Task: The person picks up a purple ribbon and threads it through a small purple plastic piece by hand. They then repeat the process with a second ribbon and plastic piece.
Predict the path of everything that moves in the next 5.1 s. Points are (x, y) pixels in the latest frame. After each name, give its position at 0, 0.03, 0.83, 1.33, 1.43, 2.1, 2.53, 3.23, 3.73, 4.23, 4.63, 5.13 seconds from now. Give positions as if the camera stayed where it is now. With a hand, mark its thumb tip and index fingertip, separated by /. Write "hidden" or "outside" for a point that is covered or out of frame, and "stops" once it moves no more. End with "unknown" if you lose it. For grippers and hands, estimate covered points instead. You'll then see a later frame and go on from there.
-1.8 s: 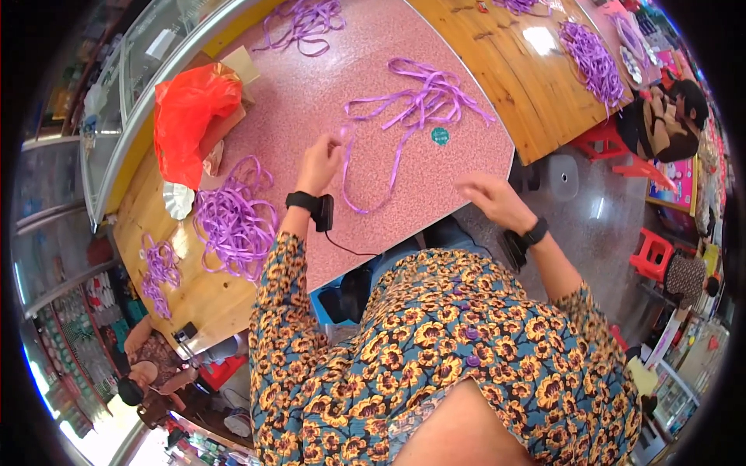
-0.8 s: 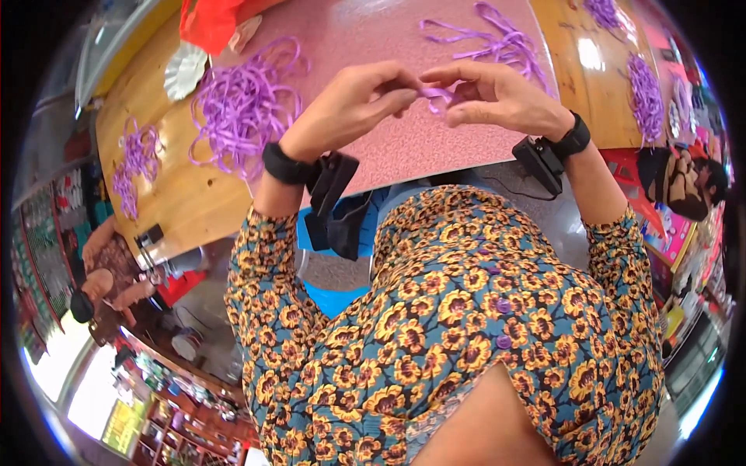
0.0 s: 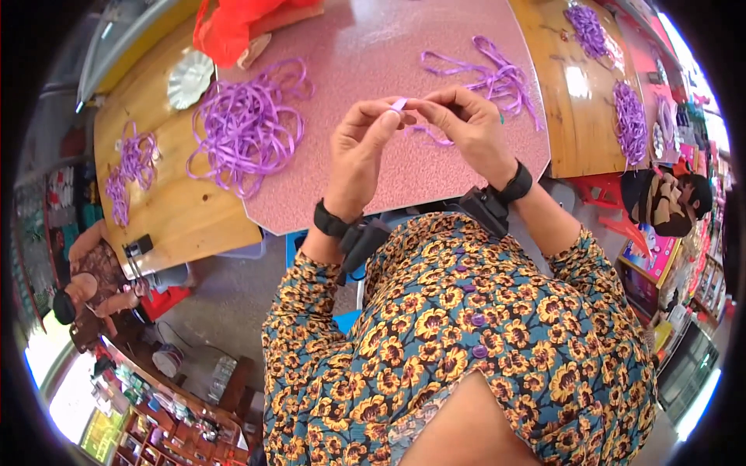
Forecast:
purple ribbon: (436, 139) (438, 137) (485, 126) (481, 126) (482, 127) (479, 128) (482, 129) (483, 132) (488, 134) (484, 135) (478, 135) (477, 134)
left hand: (391, 114)/(396, 110) (402, 113)/(404, 108) (505, 112)/(512, 108) (506, 96)/(505, 93) (506, 95)/(505, 93) (504, 92)/(497, 89) (508, 98)/(508, 93) (514, 103)/(512, 100) (514, 102)/(522, 94) (512, 102)/(522, 98) (509, 111)/(516, 105) (506, 113)/(512, 109)
right hand: (427, 110)/(420, 104) (433, 108)/(425, 103) (510, 95)/(501, 103) (528, 91)/(520, 94) (528, 91)/(518, 92) (520, 102)/(519, 96) (524, 100)/(525, 95) (537, 98)/(525, 104) (534, 91)/(526, 101) (523, 91)/(518, 104) (515, 99)/(510, 113) (505, 100)/(499, 110)

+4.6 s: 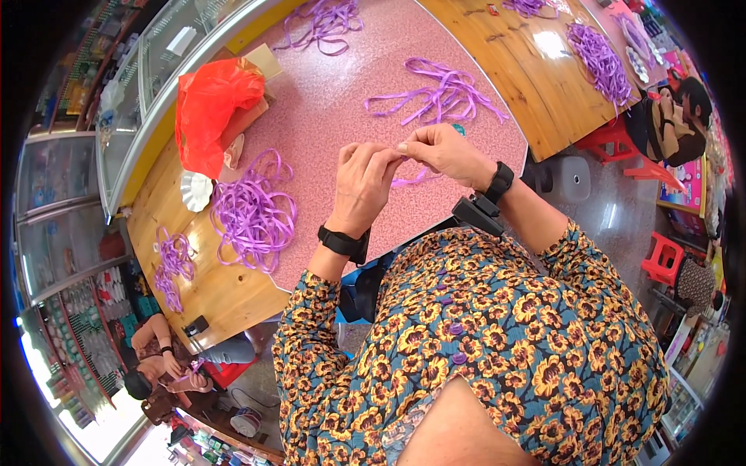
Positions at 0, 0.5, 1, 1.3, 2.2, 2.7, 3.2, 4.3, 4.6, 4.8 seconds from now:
left hand: (399, 162)/(398, 154) (399, 163)/(397, 159) (396, 151)/(392, 147) (397, 156)/(392, 151) (385, 165)/(391, 171) (392, 154)/(390, 150) (394, 173)/(399, 166) (399, 161)/(405, 151) (395, 155)/(390, 151) (393, 156)/(388, 153)
right hand: (401, 146)/(406, 159) (400, 149)/(406, 157) (404, 137)/(404, 152) (404, 143)/(405, 154) (416, 145)/(411, 143) (400, 147)/(400, 148) (399, 154)/(402, 164) (403, 141)/(402, 148) (399, 140)/(396, 143) (399, 138)/(394, 144)

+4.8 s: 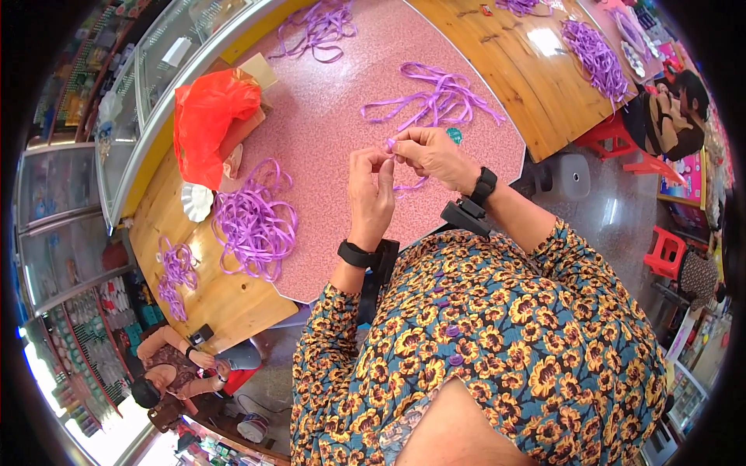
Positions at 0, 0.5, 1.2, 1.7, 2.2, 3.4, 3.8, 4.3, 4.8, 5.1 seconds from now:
left hand: (390, 163)/(386, 160) (383, 157)/(380, 156) (390, 158)/(388, 154) (385, 154)/(389, 155) (383, 158)/(392, 163) (386, 153)/(386, 156) (379, 151)/(387, 154) (387, 152)/(393, 156) (392, 154)/(393, 155) (386, 155)/(384, 154)

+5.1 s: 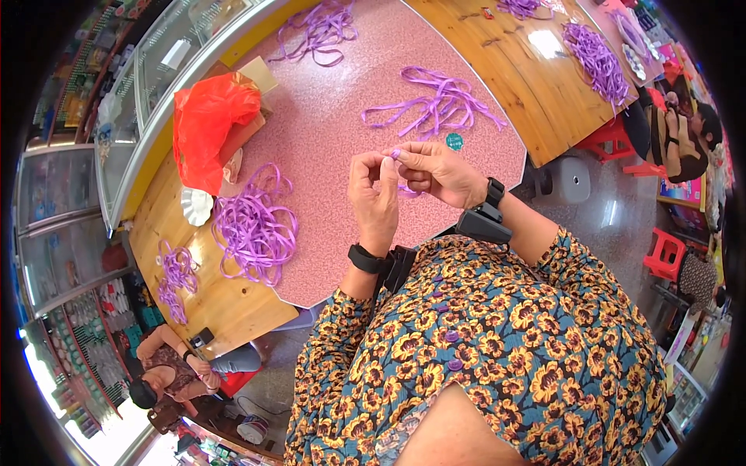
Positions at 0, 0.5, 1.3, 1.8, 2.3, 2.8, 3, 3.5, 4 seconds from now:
left hand: (389, 162)/(386, 161) (374, 156)/(378, 156) (379, 155)/(386, 153) (375, 160)/(383, 162) (390, 181)/(395, 186) (387, 169)/(392, 166) (391, 160)/(394, 157) (399, 168)/(397, 164) (386, 160)/(390, 159)
right hand: (402, 152)/(393, 159) (396, 152)/(390, 163) (395, 163)/(392, 161) (401, 165)/(401, 163) (414, 146)/(413, 147) (413, 147)/(412, 148) (406, 150)/(403, 152) (401, 153)/(401, 160) (399, 156)/(397, 157)

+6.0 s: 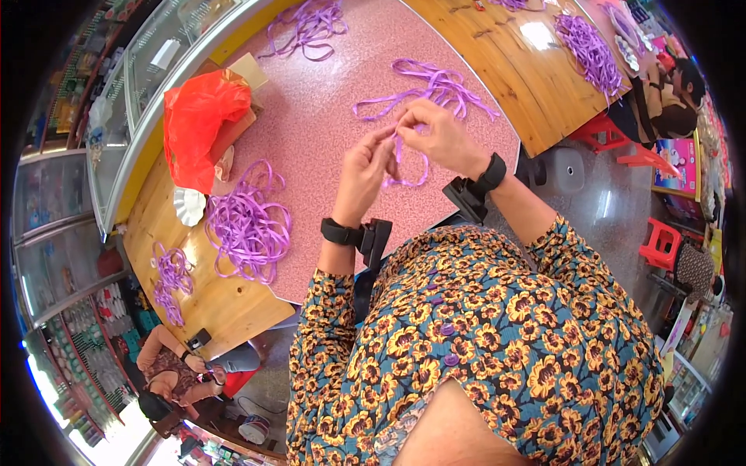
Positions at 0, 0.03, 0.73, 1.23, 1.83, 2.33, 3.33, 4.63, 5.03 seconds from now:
left hand: (398, 149)/(405, 137) (395, 149)/(403, 140) (367, 159)/(372, 155) (390, 160)/(389, 151) (384, 160)/(381, 156) (375, 158)/(380, 158) (397, 159)/(398, 166) (387, 143)/(385, 141) (378, 142)/(381, 139)
right hand: (401, 132)/(403, 128) (401, 131)/(403, 129) (409, 139)/(404, 137) (394, 146)/(393, 148) (391, 138)/(386, 144) (392, 160)/(392, 156) (395, 140)/(392, 137) (402, 137)/(396, 132) (398, 130)/(389, 126)

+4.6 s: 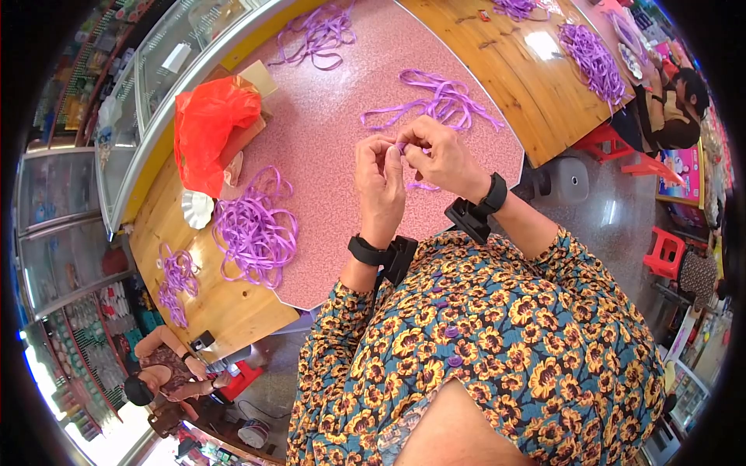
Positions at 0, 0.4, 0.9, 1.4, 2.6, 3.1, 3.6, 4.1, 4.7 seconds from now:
left hand: (394, 150)/(393, 148) (386, 149)/(389, 147) (386, 146)/(391, 146) (391, 150)/(396, 147) (390, 156)/(388, 147) (391, 161)/(393, 151) (393, 161)/(391, 156) (398, 166)/(392, 160) (400, 167)/(397, 164)
right hand: (409, 145)/(403, 140) (405, 137)/(397, 134) (401, 151)/(394, 143) (404, 144)/(405, 137) (407, 139)/(401, 148) (408, 142)/(403, 150) (405, 158)/(398, 152) (408, 159)/(404, 159) (410, 162)/(408, 164)

